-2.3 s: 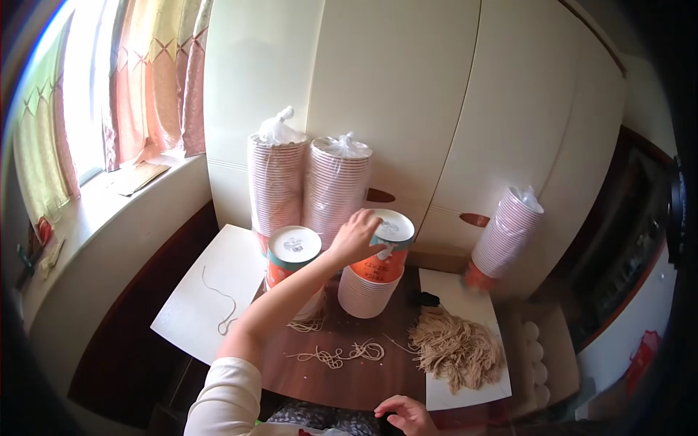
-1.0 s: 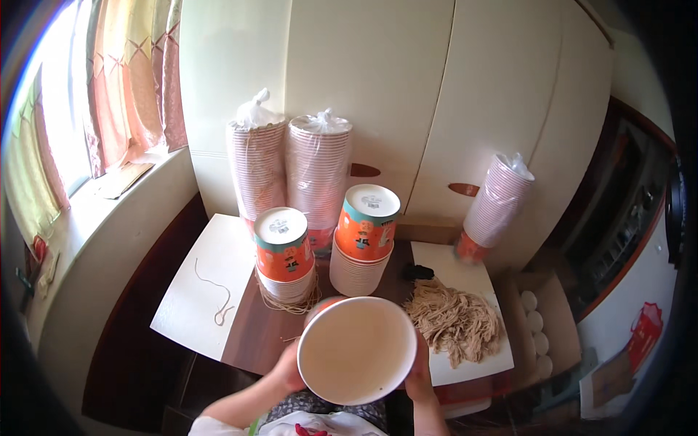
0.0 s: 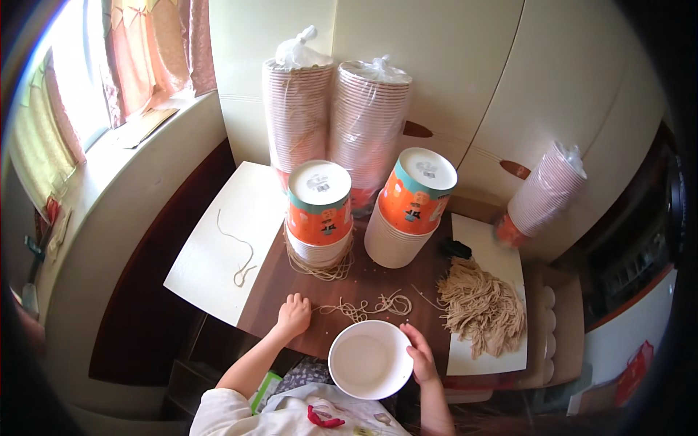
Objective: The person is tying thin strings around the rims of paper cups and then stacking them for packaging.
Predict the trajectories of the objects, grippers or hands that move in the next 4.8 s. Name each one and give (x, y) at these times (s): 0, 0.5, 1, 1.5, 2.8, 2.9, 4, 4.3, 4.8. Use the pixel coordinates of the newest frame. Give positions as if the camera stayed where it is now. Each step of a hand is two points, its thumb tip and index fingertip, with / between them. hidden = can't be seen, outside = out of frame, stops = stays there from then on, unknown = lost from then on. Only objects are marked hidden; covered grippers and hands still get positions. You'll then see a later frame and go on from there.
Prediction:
orange and teal paper cup: (371, 359) (371, 361) (371, 361) (371, 361) (371, 361) (371, 361) (371, 361) (362, 348) (361, 345)
thin jute string: (344, 310) (368, 309) (374, 290) (343, 344) (339, 344) (339, 344) (340, 335) (323, 320) (324, 314)
thin jute string: (394, 304) (394, 304) (394, 304) (394, 304) (394, 304) (394, 304) (394, 304) (413, 319) (428, 306)
left hand: (307, 309)/(303, 305) (371, 308)/(369, 300) (369, 296)/(366, 288) (339, 353)/(338, 338) (340, 353)/(337, 338) (340, 353)/(337, 339) (325, 331)/(325, 330) (308, 319)/(309, 320) (279, 305)/(280, 307)
right hand: (406, 347)/(405, 325) (378, 318)/(379, 299) (386, 288)/(387, 286) (348, 347)/(351, 346) (345, 342)/(349, 342) (345, 342)/(348, 341) (365, 344)/(366, 332) (433, 312)/(431, 305) (478, 290)/(476, 290)

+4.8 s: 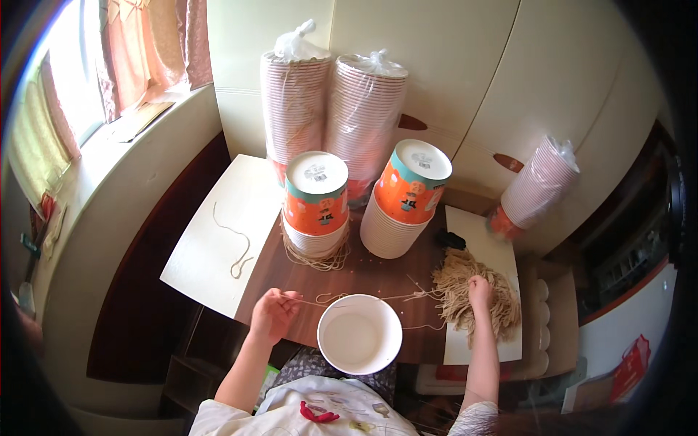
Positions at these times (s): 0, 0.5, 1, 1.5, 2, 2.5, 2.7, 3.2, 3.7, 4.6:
orange and teal paper cup: (359, 334) (359, 334) (359, 334) (361, 335) (356, 334) (369, 344) stops
thin jute string: (321, 304) (308, 303) (303, 310) (318, 307) (332, 294) (352, 294) (345, 288) (340, 300) stops
thin jute string: (423, 296) (428, 290) (468, 241) (395, 285) stops
left hand: (276, 296)/(277, 298) (224, 286)/(227, 287) (234, 288)/(236, 290) (282, 276)/(283, 278) (322, 284)/(330, 279) (334, 296)/(341, 299) (339, 291)/(346, 294) (337, 290)/(344, 297) (337, 294)/(344, 301) (345, 297)/(343, 298)
right hand: (472, 280)/(470, 280) (491, 264)/(488, 265) (488, 223)/(485, 222) (353, 307)/(344, 295) (344, 300)/(342, 295) (357, 262)/(356, 259) (341, 252)/(339, 249) (343, 292)/(345, 286) (353, 312)/(357, 312) (344, 307)/(349, 298)

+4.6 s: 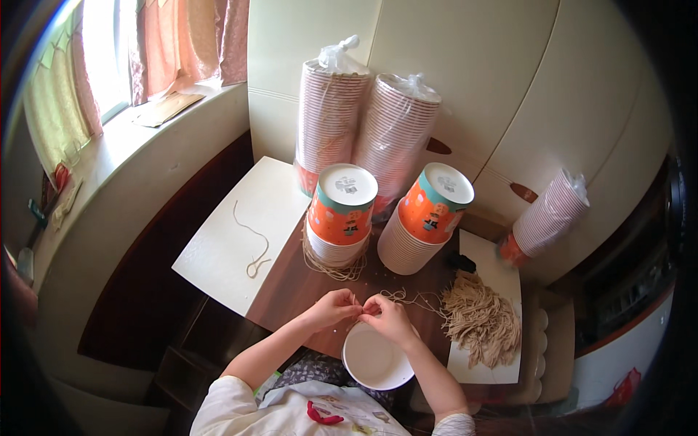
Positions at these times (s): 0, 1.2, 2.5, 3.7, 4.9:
left hand: (360, 307)/(358, 307) (351, 329)/(354, 324) (353, 319)/(354, 315) (355, 310)/(350, 306) (355, 308)/(352, 303)

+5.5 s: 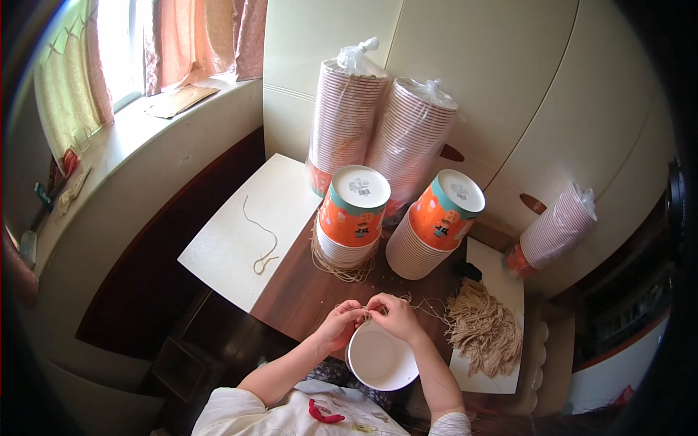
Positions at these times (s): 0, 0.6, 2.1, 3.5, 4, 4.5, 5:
left hand: (362, 310)/(359, 305) (361, 309)/(358, 305) (366, 312)/(363, 303) (372, 314)/(373, 315) (371, 308)/(373, 309) (366, 306)/(364, 307) (367, 306)/(368, 307)

